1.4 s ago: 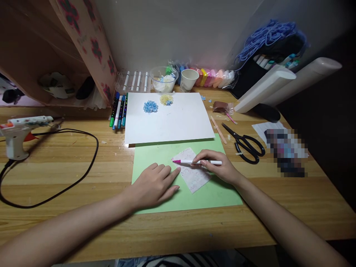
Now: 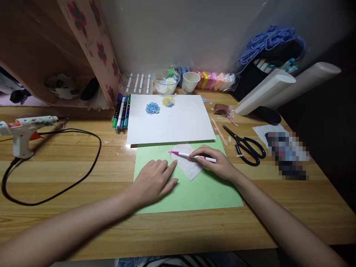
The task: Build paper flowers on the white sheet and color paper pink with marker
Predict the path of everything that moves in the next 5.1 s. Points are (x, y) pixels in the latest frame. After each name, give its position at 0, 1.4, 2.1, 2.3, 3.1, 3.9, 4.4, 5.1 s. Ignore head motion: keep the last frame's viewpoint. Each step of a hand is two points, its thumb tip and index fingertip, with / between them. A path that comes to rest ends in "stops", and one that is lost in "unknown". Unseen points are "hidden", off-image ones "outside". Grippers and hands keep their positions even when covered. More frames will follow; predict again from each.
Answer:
white marker with pink tip: (193, 156) (197, 152) (196, 158) (196, 155) (197, 159) (202, 152) (196, 161) (202, 152)
left hand: (176, 180)/(177, 163) (177, 179)/(177, 163) (176, 179)/(177, 163) (177, 179)/(178, 164) (177, 180)/(178, 164) (176, 178)/(177, 164) (177, 183)/(180, 168) (176, 180)/(181, 170)
right hand: (197, 157)/(190, 156) (199, 154)/(193, 153) (199, 158)/(193, 158) (199, 155)/(193, 155) (200, 158)/(194, 159) (204, 150)/(200, 151) (200, 161)/(194, 161) (204, 149)/(199, 150)

